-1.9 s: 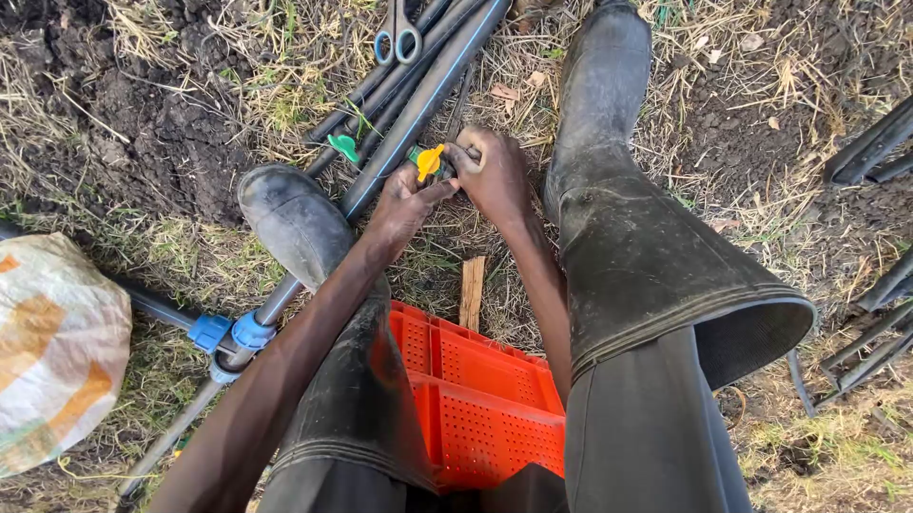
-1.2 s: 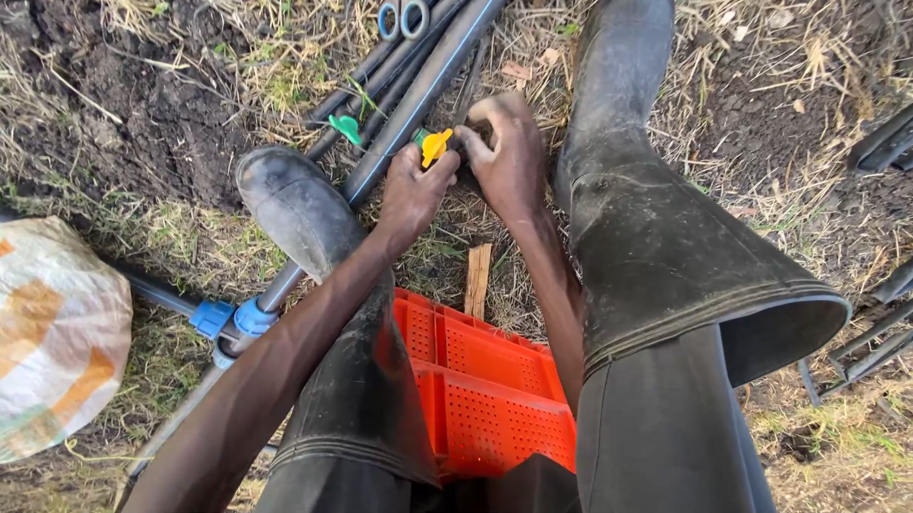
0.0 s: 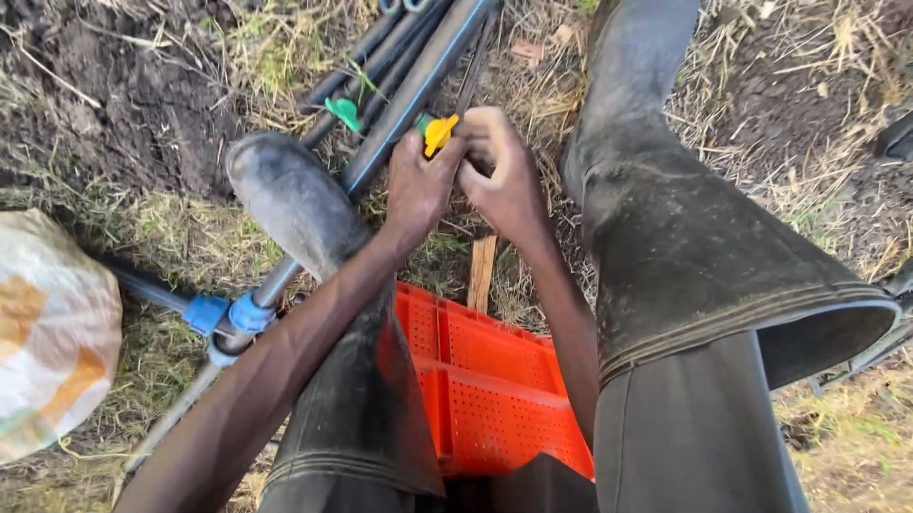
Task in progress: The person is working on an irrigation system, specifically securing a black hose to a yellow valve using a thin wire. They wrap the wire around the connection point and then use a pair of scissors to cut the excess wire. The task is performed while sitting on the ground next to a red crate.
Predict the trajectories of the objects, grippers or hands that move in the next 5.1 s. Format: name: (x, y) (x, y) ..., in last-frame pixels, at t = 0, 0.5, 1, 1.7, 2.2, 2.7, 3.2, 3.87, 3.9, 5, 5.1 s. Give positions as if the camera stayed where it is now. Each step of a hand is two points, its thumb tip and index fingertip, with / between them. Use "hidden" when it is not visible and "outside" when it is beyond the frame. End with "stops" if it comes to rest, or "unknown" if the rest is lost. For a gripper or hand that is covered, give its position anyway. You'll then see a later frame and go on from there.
thin metal wire: hidden hidden (440, 159) (441, 164) (448, 175) (461, 168) (457, 172) (450, 178) (447, 178) (447, 151) (446, 146)
left hand: (456, 138)/(455, 146) (461, 136)/(425, 159) (442, 173)/(442, 190) (458, 164)/(454, 177) (441, 170)/(444, 198) (457, 167)/(454, 188) (470, 146)/(460, 179) (469, 154)/(465, 171) (469, 154)/(467, 175) (451, 162)/(443, 171) (443, 156)/(441, 170)
right hand: (463, 170)/(462, 118) (464, 166)/(459, 133) (454, 158)/(459, 130) (429, 200)/(442, 175) (459, 210)/(452, 230) (532, 175)/(503, 208) (503, 156)/(486, 212) (489, 177)/(470, 230) (489, 178)/(469, 231) (557, 14)/(528, 33) (575, 15)/(544, 62)

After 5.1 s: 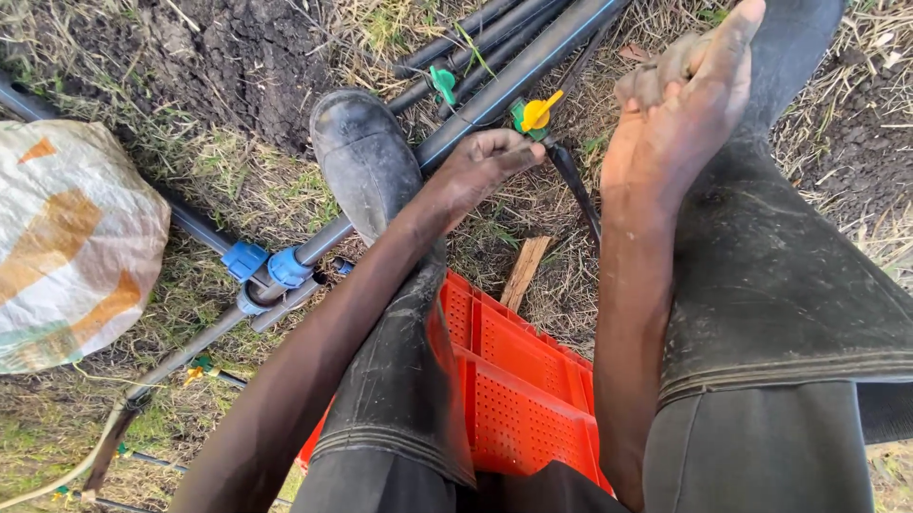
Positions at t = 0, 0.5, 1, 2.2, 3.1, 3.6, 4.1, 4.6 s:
thin metal wire: (553, 141) (574, 145) hidden (567, 154) (551, 141) (553, 139) (548, 139) (541, 152)
left hand: (541, 150)/(530, 164) (553, 153)/(554, 179) (612, 76)/(590, 97) (544, 150)/(521, 171) (544, 149)/(534, 138) (542, 148)/(547, 133) (534, 148)/(551, 144) (531, 150)/(536, 138)
right hand: (754, 24)/(694, 69) (759, 45)/(698, 91) (763, 61)/(701, 119) (725, 110)/(680, 165) (728, 13)/(688, 78) (716, 14)/(707, 40) (706, 14)/(692, 39) (550, 195)/(548, 217)

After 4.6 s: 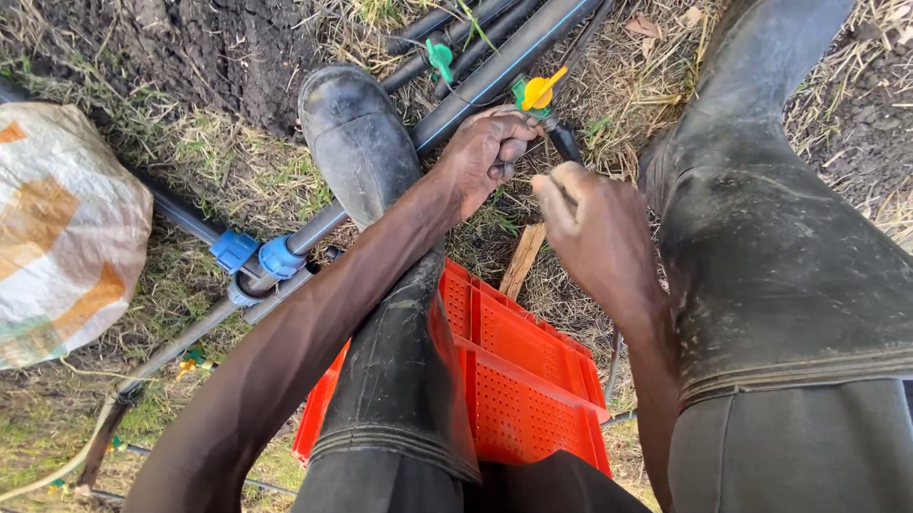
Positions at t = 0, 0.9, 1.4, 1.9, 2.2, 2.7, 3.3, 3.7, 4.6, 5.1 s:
left hand: (534, 131)/(539, 119) (529, 132)/(542, 128) (538, 135)/(535, 142) (548, 131)/(533, 121) (541, 131)/(532, 129) (545, 131)/(510, 100) (541, 141)/(538, 137) (548, 151)/(546, 148) (539, 127)/(543, 163) (562, 130)/(541, 158)
right hand: (555, 179)/(552, 202) (557, 108)/(558, 102) (552, 115)/(552, 98) (551, 122)/(550, 112) (550, 119)/(548, 115) (556, 106)/(564, 115) (527, 169)/(538, 144) (523, 173)/(516, 170) (628, 134)/(582, 170) (529, 171)/(487, 207)

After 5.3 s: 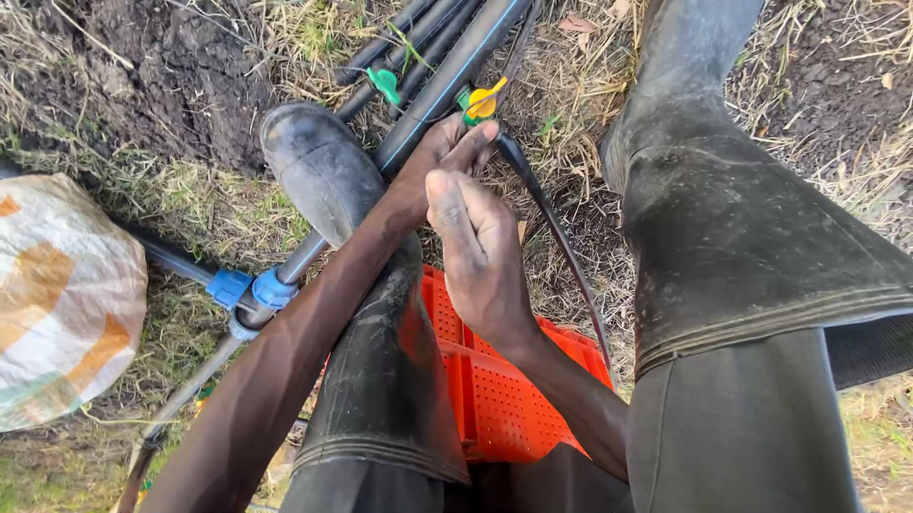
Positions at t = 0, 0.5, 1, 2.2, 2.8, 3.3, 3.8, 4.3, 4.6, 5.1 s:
left hand: (501, 126)/(486, 162) (496, 124)/(484, 158) (480, 135)/(480, 140) (461, 128)/(457, 155) (462, 136)/(441, 166) (466, 140)/(440, 169) (479, 125)/(479, 154) (491, 140)/(496, 119) (493, 141)/(494, 115) (487, 138)/(468, 146)
right hand: (439, 177)/(428, 228) (453, 182)/(430, 210) (514, 181)/(497, 185) (483, 144)/(476, 150) (497, 105)/(494, 116) (498, 116)/(499, 106) (501, 119)/(493, 104) (498, 132)/(499, 115) (488, 142)/(498, 136) (526, 115)/(531, 121)

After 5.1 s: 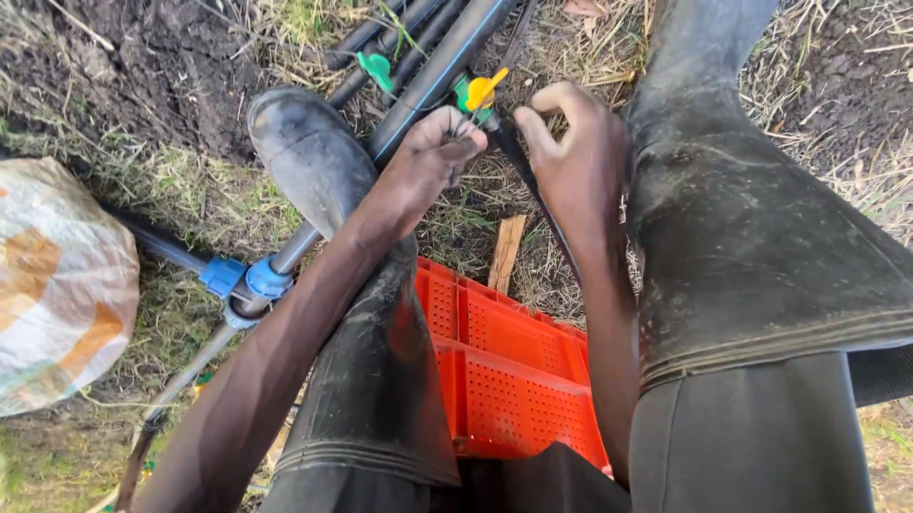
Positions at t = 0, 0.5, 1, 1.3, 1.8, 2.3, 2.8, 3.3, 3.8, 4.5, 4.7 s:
thin metal wire: (474, 125) (460, 123) (459, 142) (471, 125) (476, 124) (481, 117) (469, 139) (474, 134) (477, 130) (483, 118) (476, 114)
left hand: (485, 134)/(465, 142) (476, 151)/(476, 153) (454, 144)/(473, 141) (470, 148)/(462, 155) (459, 120)/(458, 136) (457, 130)/(456, 146) (478, 137)/(485, 137) (473, 139)/(479, 138) (461, 132)/(458, 147) (469, 122)/(427, 158) (461, 129)/(419, 154)
right hand: (526, 110)/(530, 116) (474, 173)/(464, 164) (474, 183)/(460, 173) (489, 115)/(480, 114) (489, 94)/(482, 90) (489, 101)/(489, 89) (480, 153)/(483, 135) (502, 162)/(477, 158) (556, 84)/(531, 94) (548, 15)/(535, 49) outside/(527, 8)

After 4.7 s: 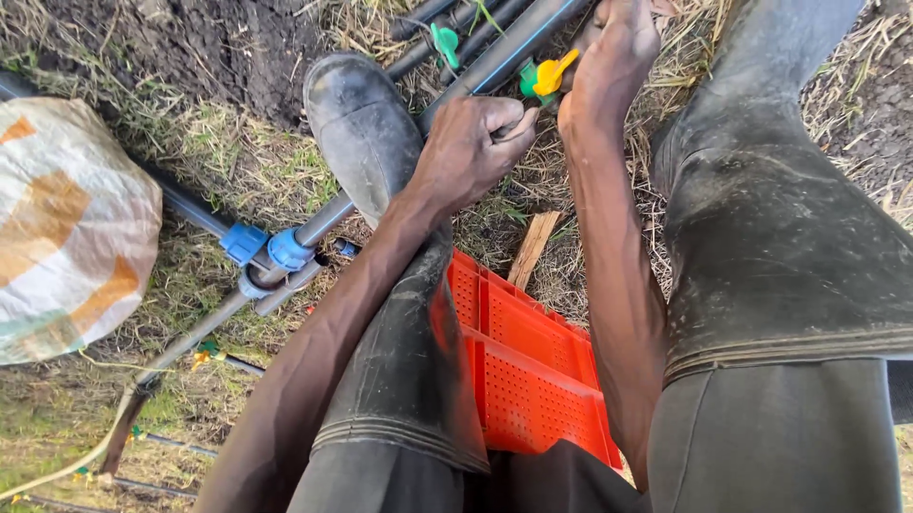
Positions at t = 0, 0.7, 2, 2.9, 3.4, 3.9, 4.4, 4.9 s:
thin metal wire: (545, 107) (546, 108) (579, 112) (589, 112) (568, 113) (565, 61) (529, 93) (495, 101)
left hand: (533, 120)/(489, 139) (531, 122)/(495, 155) (649, 136)/(640, 118) (336, 111)/(313, 103) (533, 107)/(545, 110) (607, 95)/(602, 127) (546, 126)/(501, 150) (493, 154)/(447, 174)
right hand: outside/(608, 6) outside/(605, 15) (681, 35)/(660, 28) (691, 36)/(646, 69) (677, 33)/(632, 75) (671, 26)/(622, 60) outside/(624, 12) outside

